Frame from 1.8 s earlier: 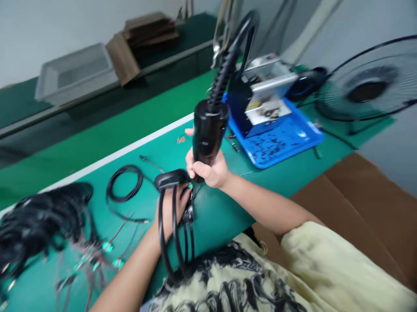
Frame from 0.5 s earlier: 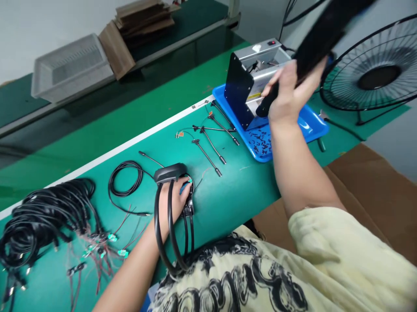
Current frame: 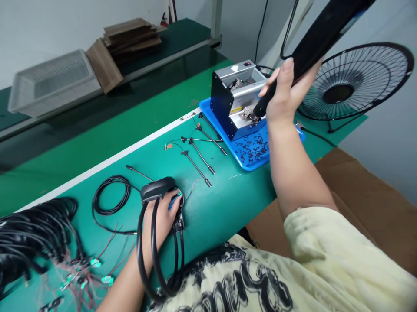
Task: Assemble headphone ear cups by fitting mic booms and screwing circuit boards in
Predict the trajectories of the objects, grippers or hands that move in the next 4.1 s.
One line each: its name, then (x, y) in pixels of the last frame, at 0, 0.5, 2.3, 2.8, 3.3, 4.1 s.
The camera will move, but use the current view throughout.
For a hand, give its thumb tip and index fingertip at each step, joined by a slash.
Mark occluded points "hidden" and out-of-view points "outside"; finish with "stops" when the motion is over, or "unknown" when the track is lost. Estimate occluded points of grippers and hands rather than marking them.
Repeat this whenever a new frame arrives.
black electric screwdriver: (309, 50) (299, 54) hidden hidden (177, 129) (262, 103)
right hand: (289, 64)/(321, 35) (280, 59)/(322, 26) unknown

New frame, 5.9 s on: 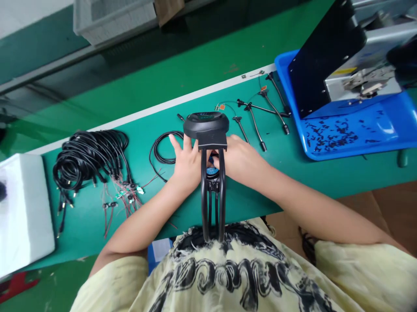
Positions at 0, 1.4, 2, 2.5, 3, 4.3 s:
black headset with blue ear cup insert: (210, 165) (216, 166) (216, 124) (148, 69) (110, 67) (110, 67)
coiled black cable: (166, 148) (166, 148) (159, 128) (134, 104) (113, 83) hidden
black headset with blue ear cup insert: outside outside outside outside outside (180, 182)
left hand: (208, 156)/(216, 134) (209, 164)/(212, 152) (157, 125)/(161, 129) (58, 98)/(73, 114) outside (208, 184)/(213, 179)
right hand: (216, 156)/(216, 160) (222, 155)/(211, 149) (210, 131)/(203, 131) (141, 69)/(151, 71) (166, 109)/(158, 93) (205, 217)/(202, 176)

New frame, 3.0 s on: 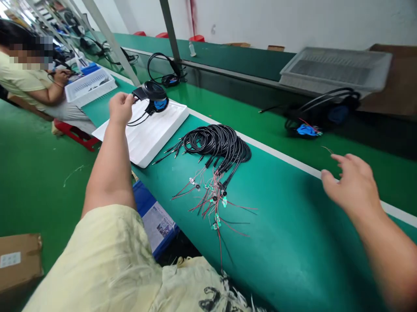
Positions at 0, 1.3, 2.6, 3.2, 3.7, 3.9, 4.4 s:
black headset with blue ear cup insert: (149, 101) (285, 250) (319, 277) (297, 264) (289, 259) (316, 276) (335, 294)
flexible black mic boom: (403, 295) (403, 295) (403, 295) (403, 295) outside outside (369, 236)
left hand: (133, 93)/(140, 100) (303, 277)/(306, 276) unknown
right hand: (321, 170)/(330, 154) outside/(348, 290) outside/(323, 307) outside outside outside (365, 250)/(356, 251)

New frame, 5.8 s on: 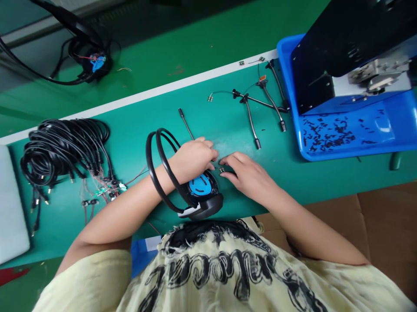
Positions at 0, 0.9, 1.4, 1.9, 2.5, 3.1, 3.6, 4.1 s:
black headset with blue ear cup insert: (189, 180) (202, 178) (194, 178) (189, 180) (191, 179) (188, 179) (185, 181) (179, 182)
flexible black mic boom: (188, 128) (189, 129) (187, 127) (189, 129) (186, 134) (187, 138) (183, 135) (183, 135)
left hand: (212, 166)/(211, 162) (217, 169)/(217, 164) (211, 164)/(211, 168) (219, 161)/(218, 162) (216, 174)/(213, 172) (206, 189)/(209, 187) (208, 189)/(212, 188) (206, 185)/(211, 187)
right hand: (224, 174)/(221, 166) (226, 168)/(226, 163) (227, 170)/(226, 163) (228, 161)/(231, 154) (223, 167)/(219, 167) (222, 173)/(218, 171) (224, 184)/(219, 180) unknown

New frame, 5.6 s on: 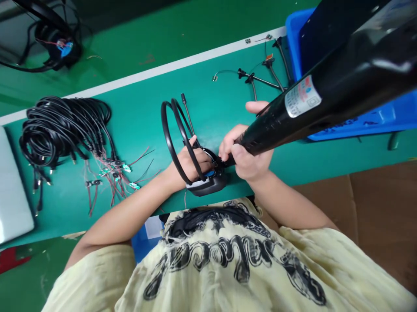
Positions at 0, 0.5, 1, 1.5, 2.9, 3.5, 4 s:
black electric screwdriver: (313, 100) (302, 109) (261, 117) (264, 113) hidden hidden hidden
black headset with blue ear cup insert: (195, 156) (197, 156) (197, 156) (196, 157) (184, 173) (183, 172) (182, 177)
left hand: (209, 166)/(213, 168) (210, 166)/(212, 170) (206, 164)/(211, 166) (209, 166)/(211, 167) (212, 193)/(216, 171) (211, 193)/(210, 176) (209, 192)/(215, 181)
right hand: (231, 145)/(244, 102) (224, 149)/(227, 126) (215, 153)/(223, 136) (214, 151)/(222, 129) (255, 193)/(237, 178) (241, 184)/(223, 175) (234, 186)/(223, 175)

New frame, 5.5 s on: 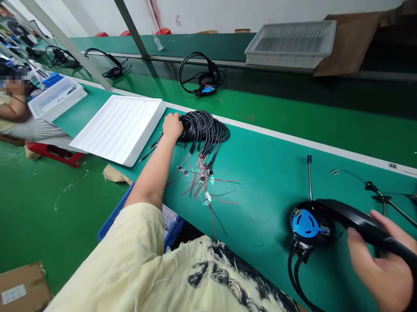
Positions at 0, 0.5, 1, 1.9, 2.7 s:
black headset with blue ear cup insert: hidden (340, 245) (336, 245) (364, 249) (354, 261)
flexible black mic boom: hidden (309, 177) (320, 179) (317, 171) (396, 200)
coiled black cable: (181, 127) (132, 122) (182, 142) (262, 172) (277, 179)
left hand: (180, 122)/(181, 118) (118, 121)/(116, 110) unknown

